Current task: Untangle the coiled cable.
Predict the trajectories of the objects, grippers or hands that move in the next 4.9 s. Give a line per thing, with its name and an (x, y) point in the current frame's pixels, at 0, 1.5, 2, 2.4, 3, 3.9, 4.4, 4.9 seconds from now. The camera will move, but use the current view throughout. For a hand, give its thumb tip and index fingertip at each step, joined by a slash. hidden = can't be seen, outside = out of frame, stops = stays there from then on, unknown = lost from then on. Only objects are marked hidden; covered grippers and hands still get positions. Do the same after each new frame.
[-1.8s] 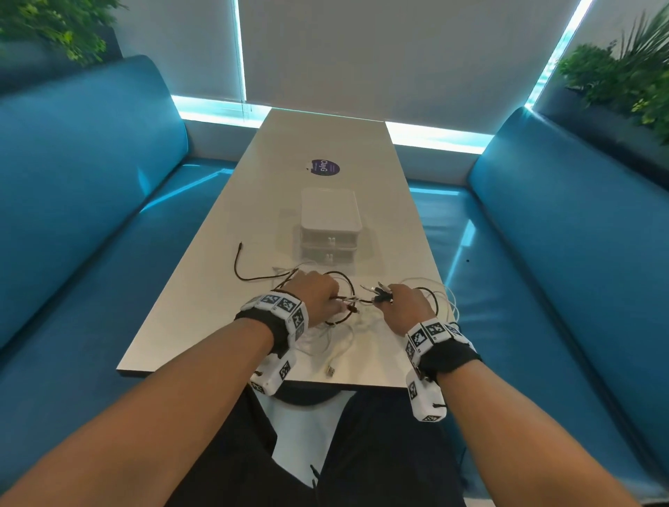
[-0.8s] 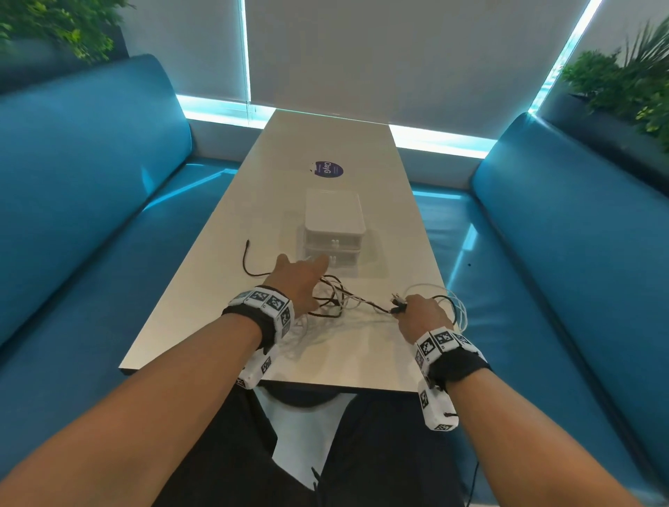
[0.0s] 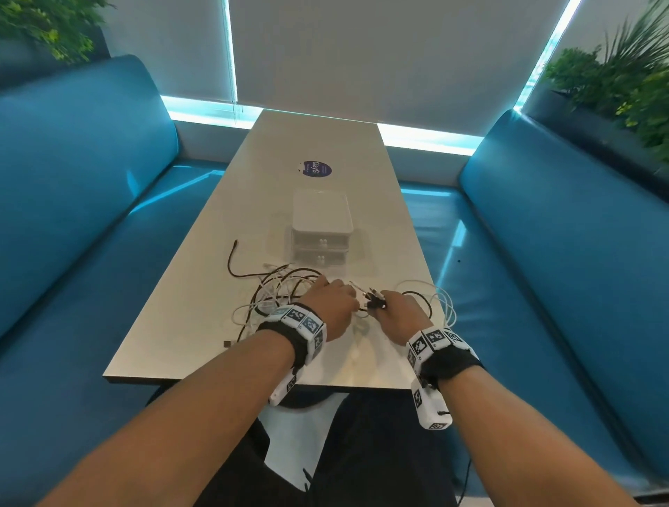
left hand: (347, 312)/(354, 309) (340, 308)/(337, 306) (321, 303)/(320, 300) (314, 306)/(320, 304) (323, 304)/(328, 305) (327, 302)/(325, 299) (305, 303)/(313, 287) (329, 306)/(327, 291)
right hand: (370, 307)/(378, 310) (379, 297)/(377, 298) (359, 312)/(362, 315) (381, 290)/(379, 293) (344, 309)/(346, 316) (343, 303)/(340, 313) (374, 289)/(370, 295) (344, 297)/(343, 303)

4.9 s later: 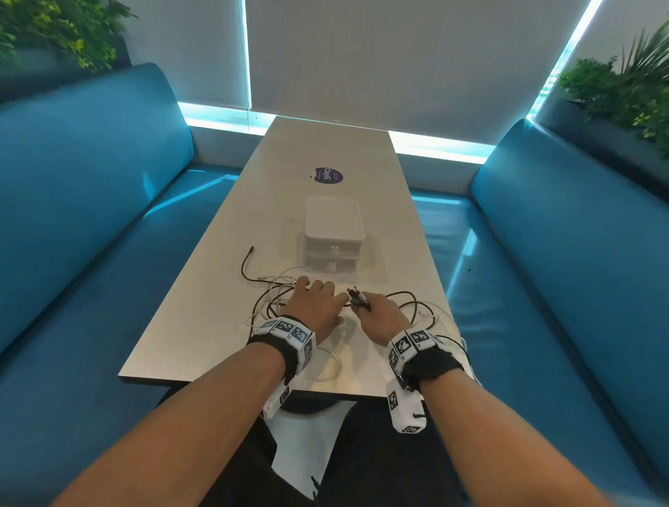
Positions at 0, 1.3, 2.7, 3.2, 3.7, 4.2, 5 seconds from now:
left hand: (340, 313)/(338, 298) (331, 320)/(349, 303) (310, 287)/(308, 287) (363, 299)/(361, 296) (344, 299)/(349, 304) (337, 309)/(339, 302) (325, 299)/(319, 308)
right hand: (355, 304)/(354, 310) (364, 298)/(365, 303) (378, 302)/(379, 304) (374, 296)/(374, 297) (372, 293)/(374, 297) (375, 292)/(377, 296) (400, 296)/(400, 297)

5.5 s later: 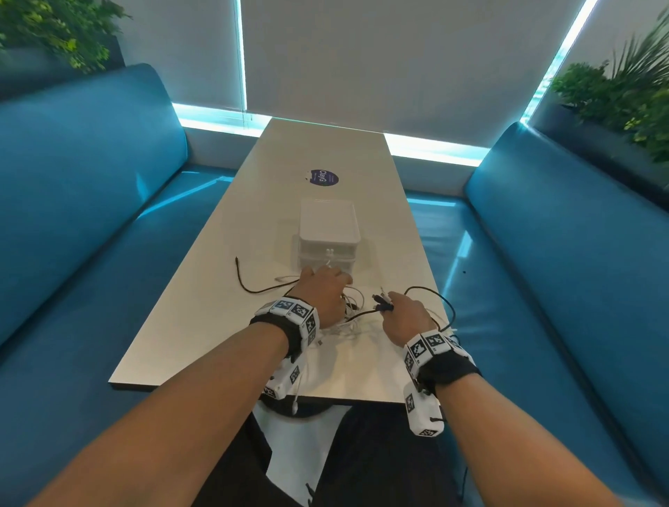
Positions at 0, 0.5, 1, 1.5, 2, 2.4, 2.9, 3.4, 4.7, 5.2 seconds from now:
tangled bundle of black and white cables: (347, 309) (341, 314) (337, 318) (332, 320) (332, 321) (332, 318) (327, 319) (326, 317) (324, 307) (323, 310)
left hand: (338, 297)/(351, 279) (313, 298)/(319, 293) (313, 289)/(320, 293) (321, 284)/(311, 289) (330, 302)/(309, 267) (315, 269)/(316, 267) (305, 258)/(300, 262) (308, 270)/(287, 264) (325, 303)/(328, 304) (339, 306)/(334, 314)
right hand: (386, 310)/(384, 306) (383, 312)/(381, 302) (381, 317)/(378, 310) (390, 320)/(384, 315) (390, 317)/(384, 313) (392, 316)/(386, 314) (399, 321)/(394, 317) (399, 320)/(393, 317) (403, 311)/(398, 311) (369, 307)/(363, 307)

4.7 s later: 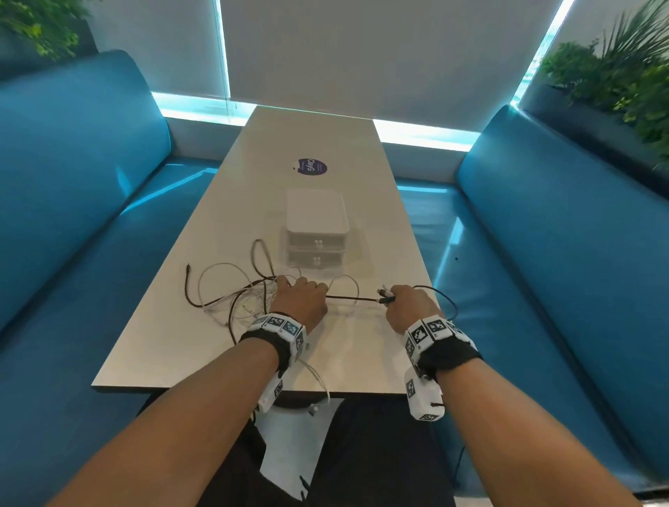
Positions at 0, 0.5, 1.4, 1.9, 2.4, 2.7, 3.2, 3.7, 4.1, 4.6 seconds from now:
left hand: (314, 296)/(318, 296) (328, 298)/(324, 307) (318, 296)/(315, 302) (322, 297)/(317, 303) (335, 295)/(331, 302) (333, 300)/(328, 302) (324, 294)/(321, 295) (320, 287)/(315, 293) (327, 292)/(329, 299) (330, 297)/(336, 293)
right hand: (394, 301)/(388, 301) (359, 299)/(353, 298) (366, 290)/(365, 291) (372, 298)/(365, 301) (355, 303)/(350, 302) (359, 303)/(356, 304) (388, 299)/(381, 302) (378, 293)/(380, 286) (361, 300)/(353, 288) (348, 297)/(348, 297)

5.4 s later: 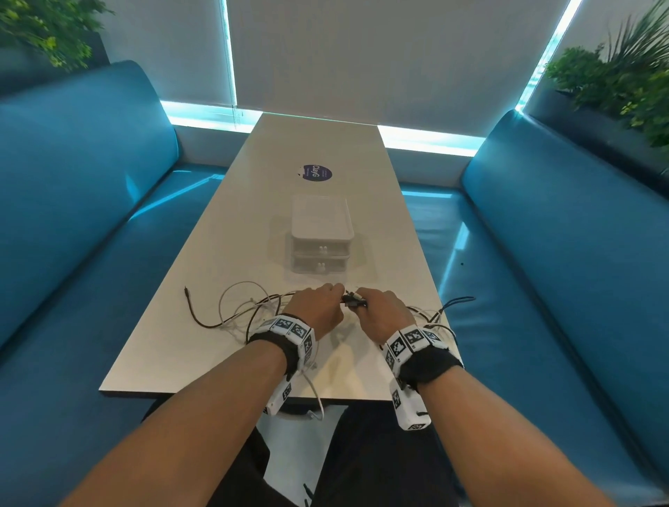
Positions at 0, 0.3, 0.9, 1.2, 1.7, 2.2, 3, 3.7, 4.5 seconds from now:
tangled bundle of black and white cables: (324, 310) (316, 307) (312, 310) (300, 311) (294, 312) (298, 316) stops
left hand: (334, 301)/(336, 295) (319, 301)/(316, 298) (324, 306)/(321, 303) (303, 299)/(300, 294) (308, 303)/(307, 289) (352, 322)/(347, 316) (342, 306)/(350, 304) (347, 300)/(348, 298) (357, 317)/(360, 325)
right hand: (354, 302)/(356, 306) (383, 295)/(380, 296) (363, 293)/(366, 297) (414, 301)/(409, 303) (385, 301)/(401, 291) (375, 312)/(380, 315) (377, 324)/(378, 330) (370, 315)/(369, 320) (370, 298)/(367, 311)

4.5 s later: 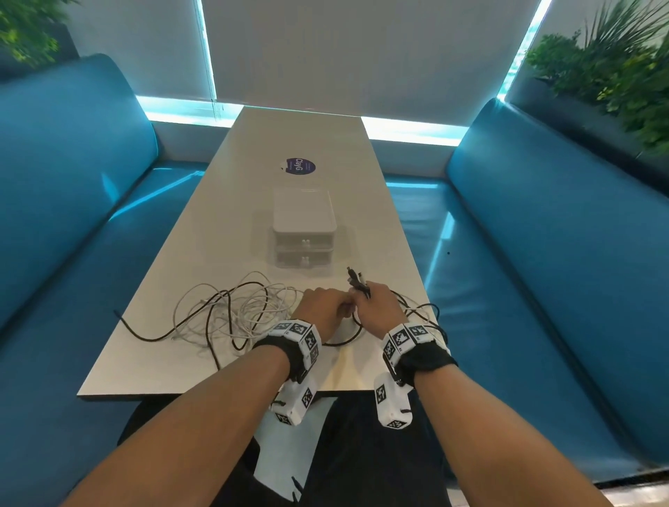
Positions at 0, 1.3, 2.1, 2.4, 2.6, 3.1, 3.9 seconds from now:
tangled bundle of black and white cables: (284, 314) (300, 310) (293, 311) (294, 311) (297, 312) (284, 308) (302, 310)
left hand: (342, 309)/(345, 317) (340, 287)/(334, 292) (312, 293)/(309, 299) (319, 297)/(319, 305) (326, 295)/(329, 299) (296, 299)/(304, 305) (324, 297)/(319, 306)
right hand: (354, 290)/(352, 303) (359, 271)/(354, 287) (366, 297)/(369, 303) (355, 271)/(357, 283) (340, 295)/(339, 304) (366, 285)/(370, 286) (354, 291)/(355, 291)

